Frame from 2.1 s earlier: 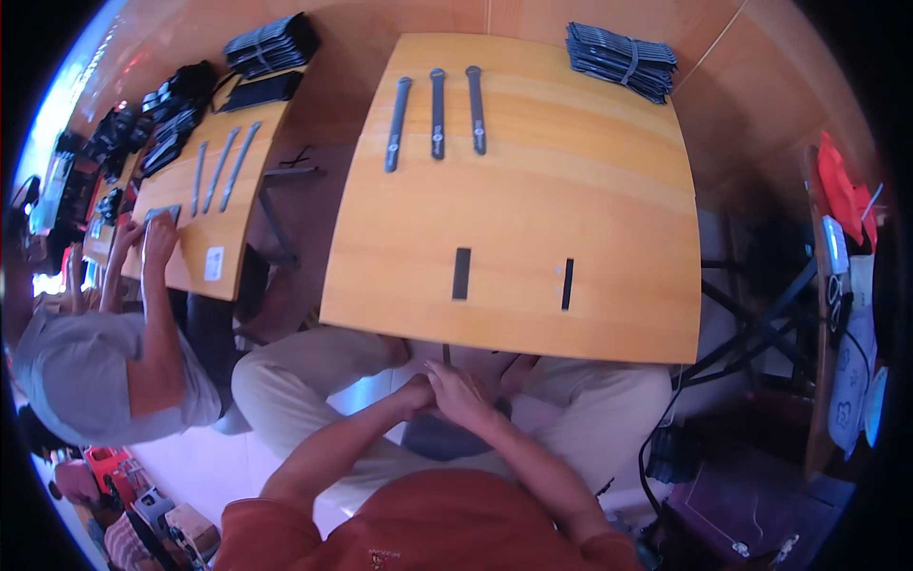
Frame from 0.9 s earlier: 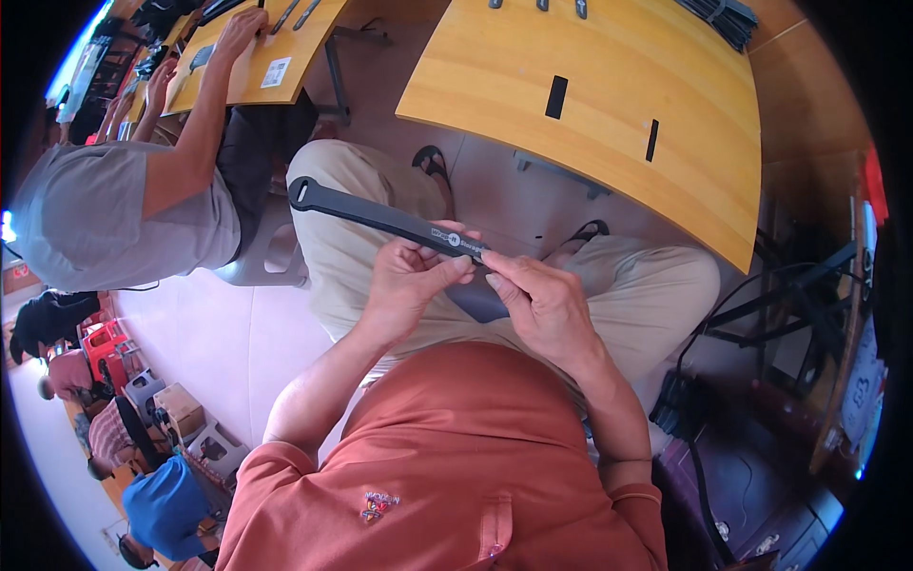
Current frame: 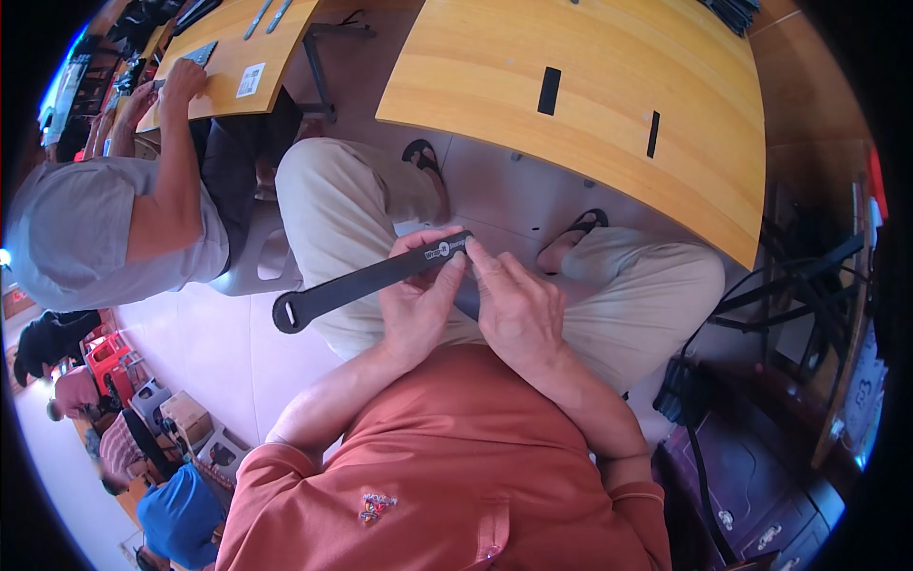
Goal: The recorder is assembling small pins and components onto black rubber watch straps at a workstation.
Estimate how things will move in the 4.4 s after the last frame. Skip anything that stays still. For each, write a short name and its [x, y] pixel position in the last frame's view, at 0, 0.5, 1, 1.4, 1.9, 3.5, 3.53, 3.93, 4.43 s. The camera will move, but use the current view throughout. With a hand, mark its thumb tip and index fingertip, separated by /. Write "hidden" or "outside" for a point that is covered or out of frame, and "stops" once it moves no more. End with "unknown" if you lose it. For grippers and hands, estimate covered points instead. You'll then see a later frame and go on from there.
stack of dark gray straps: [374, 278] [377, 272] [383, 282] [373, 292] [364, 250] [405, 254] [405, 248] [391, 219] [412, 221]
left hand: [459, 258]/[445, 230] [469, 259]/[460, 232] [470, 254]/[457, 240] [458, 270]/[447, 256] [448, 272]/[441, 248] [432, 291]/[439, 271] [429, 292]/[437, 272] [442, 296]/[453, 284] [444, 306]/[458, 296]
right hand: [487, 278]/[474, 242] [494, 281]/[483, 244] [496, 280]/[483, 244] [494, 289]/[472, 258] [470, 285]/[457, 258] [480, 313]/[451, 282] [479, 314]/[449, 284] [453, 310]/[455, 278] [462, 302]/[459, 292]

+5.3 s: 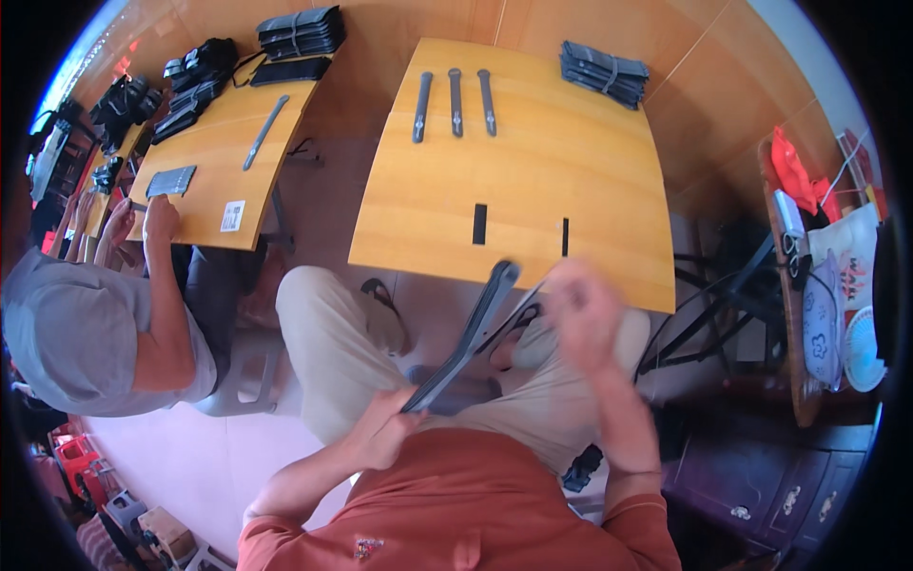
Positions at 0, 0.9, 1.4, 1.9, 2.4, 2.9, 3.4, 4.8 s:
stack of dark gray straps: [459, 353] [434, 337] [427, 304] [391, 330] [360, 369] [366, 375] [368, 383] [376, 421]
dark gray strap with logo: [509, 320] [529, 113] [528, 118] [528, 118] [528, 118] [528, 118] [528, 118] hidden
thin metal pick tool: hidden hidden hidden [464, 338] [469, 382] [478, 389] [460, 383] [451, 386]
left hand: [413, 418]/[420, 415] [410, 400]/[406, 413] [439, 377]/[454, 385] [446, 395]/[455, 390] [432, 386]/[425, 360] [437, 387]/[429, 354] [443, 386]/[433, 358] [435, 389]/[427, 373]
right hand: [550, 284]/[546, 289] [530, 150]/[530, 146] [442, 321]/[435, 296] [430, 364]/[420, 348] [467, 390]/[461, 370] [467, 394]/[466, 382] [464, 392]/[464, 379] [458, 394]/[458, 384]

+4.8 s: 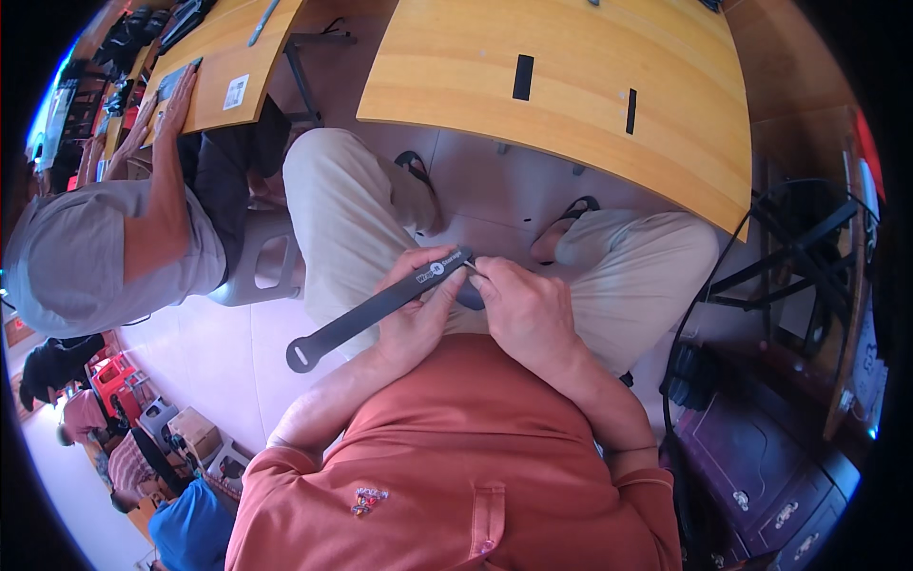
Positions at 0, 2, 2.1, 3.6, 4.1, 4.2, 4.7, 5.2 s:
stack of dark gray straps: [379, 305] [395, 323] [395, 322] [402, 232] [406, 235] [406, 236] [401, 233] [422, 227]
thin metal pick tool: [475, 270] hidden hidden [497, 296] [504, 290] [504, 293] hidden hidden
left hand: [456, 272]/[448, 250] [463, 287]/[455, 266] [464, 288]/[457, 266] [462, 294]/[472, 284] [466, 295]/[478, 287] [466, 295]/[479, 288] [468, 297]/[481, 285] [458, 305]/[467, 298]
right hand: [483, 282]/[485, 269] [491, 300]/[475, 273] [492, 300]/[476, 274] [494, 299]/[485, 285] [481, 297]/[485, 285] [483, 297]/[484, 284] [486, 297]/[486, 288] [477, 312]/[481, 303]

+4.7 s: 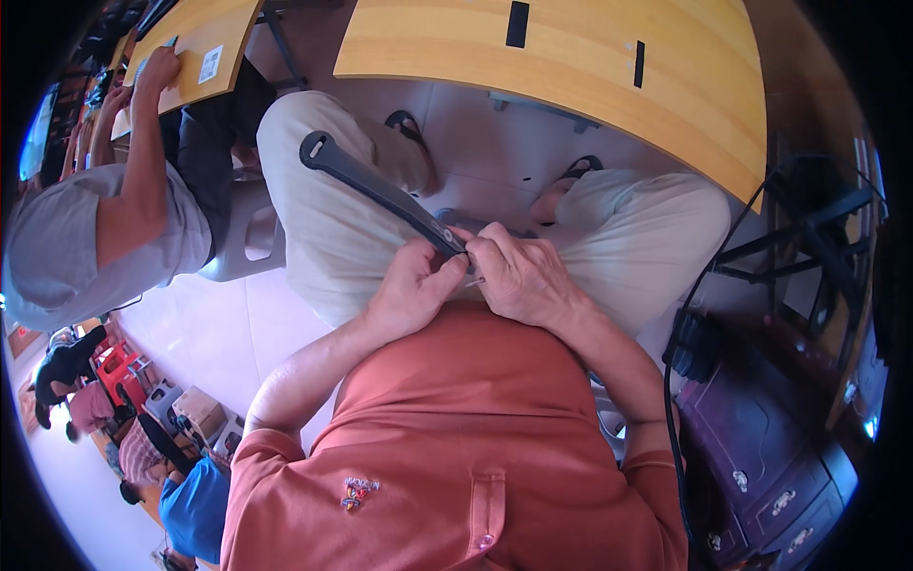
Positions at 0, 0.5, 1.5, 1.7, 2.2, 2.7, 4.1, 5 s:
stack of dark gray straps: [385, 193] [408, 186] [383, 202] [397, 202] [404, 243] [376, 190] [503, 235] [466, 180]
dark gray strap with logo: hidden hidden hidden hidden hidden hidden [741, 66] outside
left hand: [460, 260]/[475, 247] [449, 270]/[460, 261] [448, 262]/[460, 250] [448, 269]/[461, 255] [441, 285]/[455, 262] [450, 263]/[464, 251] [446, 326]/[460, 327] [465, 284]/[481, 276]
right hand: [480, 260]/[480, 250] [471, 277]/[474, 267] [466, 261]/[463, 249] [470, 258]/[466, 250] [471, 279]/[467, 271] [476, 257]/[469, 246] [754, 40]/[750, 59] outside

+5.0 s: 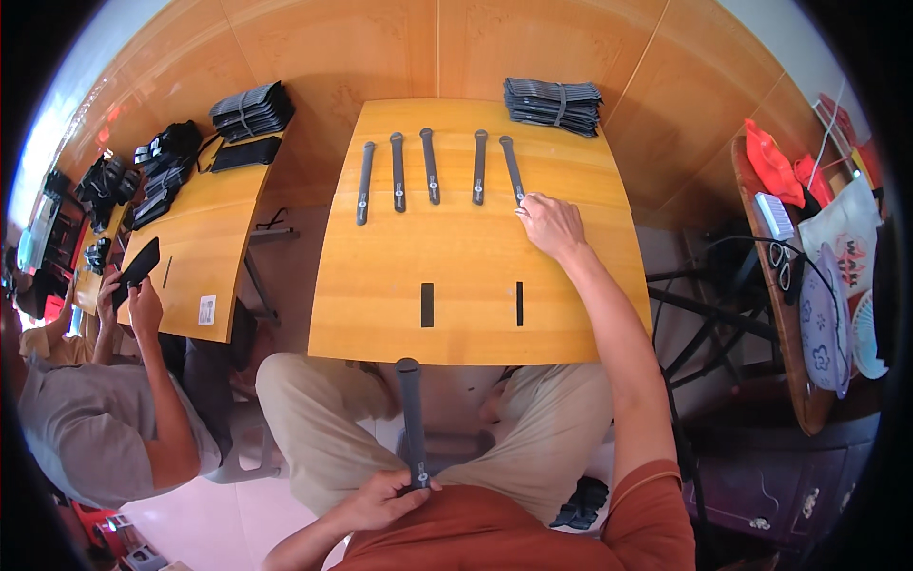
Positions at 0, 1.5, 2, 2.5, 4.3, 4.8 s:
stack of dark gray straps: [414, 424] [330, 451] [325, 467] [323, 454] [334, 465] [334, 466]
dark gray strap with logo: [514, 171] [503, 209] stops
left hand: [426, 493]/[437, 486] [400, 464]/[403, 446] [407, 466]/[397, 445] [400, 463]/[388, 441] [402, 470]/[399, 446] [406, 471]/[402, 448]
right hand: [524, 211]/[530, 211] [427, 463]/[413, 442] [430, 464]/[405, 449] [431, 460]/[404, 448] [433, 470]/[418, 458] [432, 467]/[416, 454]

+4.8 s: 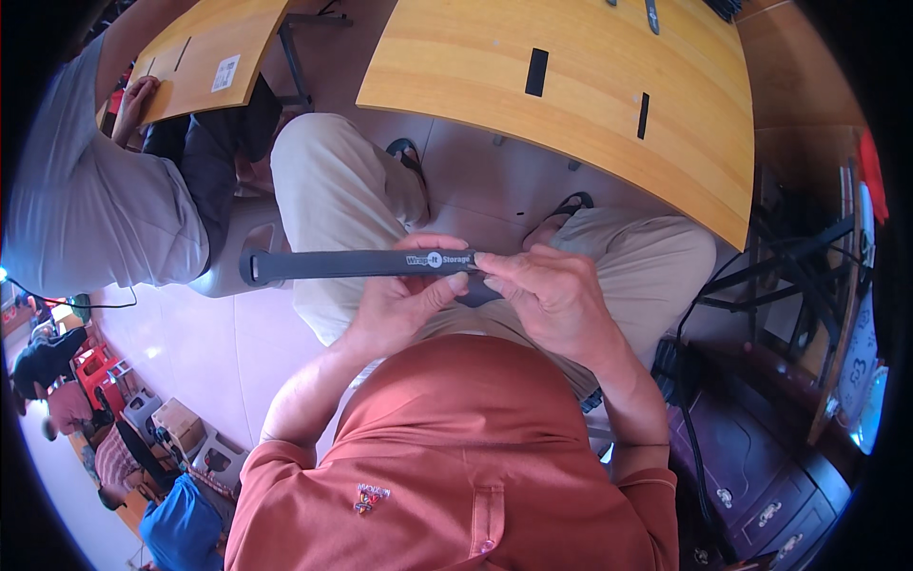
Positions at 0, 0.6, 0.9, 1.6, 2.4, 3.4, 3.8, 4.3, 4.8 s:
stack of dark gray straps: [359, 263] [365, 266] [367, 267] [366, 309] [373, 347] [395, 352] [405, 341] [413, 348] [390, 335]
left hand: [461, 282]/[460, 248] [464, 284]/[466, 245] [465, 284]/[467, 246] [459, 288]/[453, 254] [447, 283]/[438, 265] [465, 296]/[455, 295] [475, 289]/[466, 281] [470, 279]/[458, 274] [460, 289]/[450, 288]
right hand: [497, 283]/[484, 258] [502, 290]/[489, 262] [501, 292]/[491, 266] [499, 292]/[485, 263] [482, 293]/[469, 266] [488, 301]/[473, 266] [495, 295]/[480, 262] [489, 287]/[474, 256] [480, 290]/[475, 261]

